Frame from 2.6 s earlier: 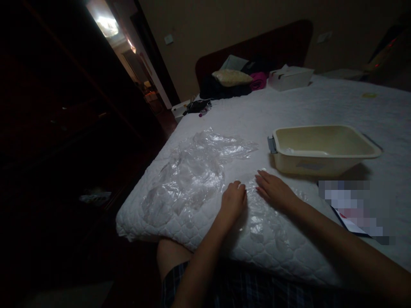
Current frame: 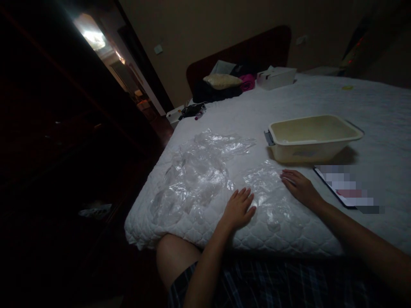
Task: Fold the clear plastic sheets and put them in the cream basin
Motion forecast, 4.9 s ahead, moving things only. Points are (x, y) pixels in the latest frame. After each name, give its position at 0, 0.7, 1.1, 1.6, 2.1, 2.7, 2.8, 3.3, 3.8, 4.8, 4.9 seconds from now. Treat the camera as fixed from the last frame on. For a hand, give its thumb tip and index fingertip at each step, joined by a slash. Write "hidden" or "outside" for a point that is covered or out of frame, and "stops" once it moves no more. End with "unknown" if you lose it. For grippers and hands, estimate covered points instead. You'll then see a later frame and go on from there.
clear plastic sheet: (270, 193) (270, 190) (269, 193) (269, 192) (267, 187) (262, 189) (263, 189) (262, 190) (265, 191) (265, 187) (265, 186)
left hand: (255, 210)/(255, 196) (241, 200)/(245, 191) (237, 209)/(245, 204) (239, 209)/(245, 201) (245, 203)/(245, 199) (250, 203)/(249, 201) (250, 204)/(249, 202) (249, 203)/(250, 200) (254, 211)/(258, 207) (255, 212)/(258, 206) (254, 212)/(257, 204)
right hand: (286, 180)/(281, 177) (256, 216)/(248, 214) (250, 223)/(242, 224) (251, 220)/(244, 218) (257, 197)/(256, 194) (266, 195)/(264, 194) (265, 195)/(262, 193) (265, 196)/(263, 197) (271, 210)/(263, 207) (267, 207)/(259, 204) (265, 203)/(258, 197)

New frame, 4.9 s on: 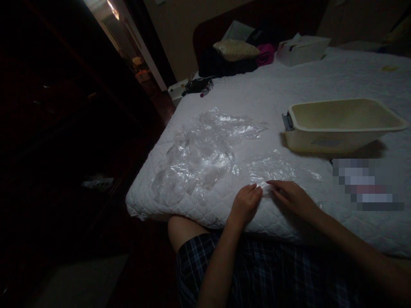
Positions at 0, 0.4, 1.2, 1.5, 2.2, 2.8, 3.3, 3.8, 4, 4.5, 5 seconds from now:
left hand: (258, 198)/(263, 191) (262, 200)/(266, 195) (261, 198)/(263, 194) (257, 196)/(261, 192) (267, 200)/(270, 196) (272, 203)/(274, 198) stops
right hand: (273, 191)/(265, 184) (270, 186)/(269, 180) (266, 178)/(262, 179) (268, 176)/(264, 177) (297, 205)/(284, 199) (292, 206)/(282, 200) (284, 192)/(279, 183) (281, 189)/(277, 189) (281, 186)/(275, 186) (270, 177)/(266, 179) (308, 190)/(298, 187)

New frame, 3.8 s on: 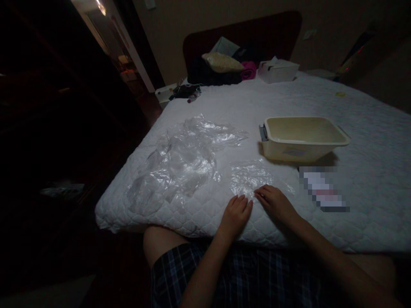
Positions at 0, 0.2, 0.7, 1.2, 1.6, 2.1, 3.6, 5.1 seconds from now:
left hand: (249, 209)/(254, 203) (249, 210)/(253, 204) (249, 209)/(251, 205) (249, 209)/(252, 203) (261, 211)/(264, 205) (261, 212)/(264, 205) (261, 215)/(266, 208) (269, 214)/(269, 200)
right hand: (257, 195)/(254, 195) (257, 192)/(252, 192) (248, 184)/(245, 186) (279, 197)/(272, 194) (285, 208)/(276, 201) (281, 205)/(274, 201) (264, 193)/(261, 193) (297, 196)/(293, 191)

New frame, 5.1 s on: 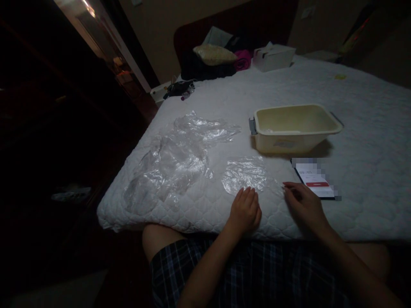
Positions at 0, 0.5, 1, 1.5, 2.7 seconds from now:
left hand: (258, 208)/(259, 194) (263, 205)/(261, 192) (263, 206)/(261, 192) (263, 206)/(262, 192) (226, 163)/(224, 168)
right hand: (286, 189)/(284, 184) (284, 183)/(281, 190) (276, 184)/(277, 180) (266, 185)/(262, 183) (253, 161)/(255, 163)

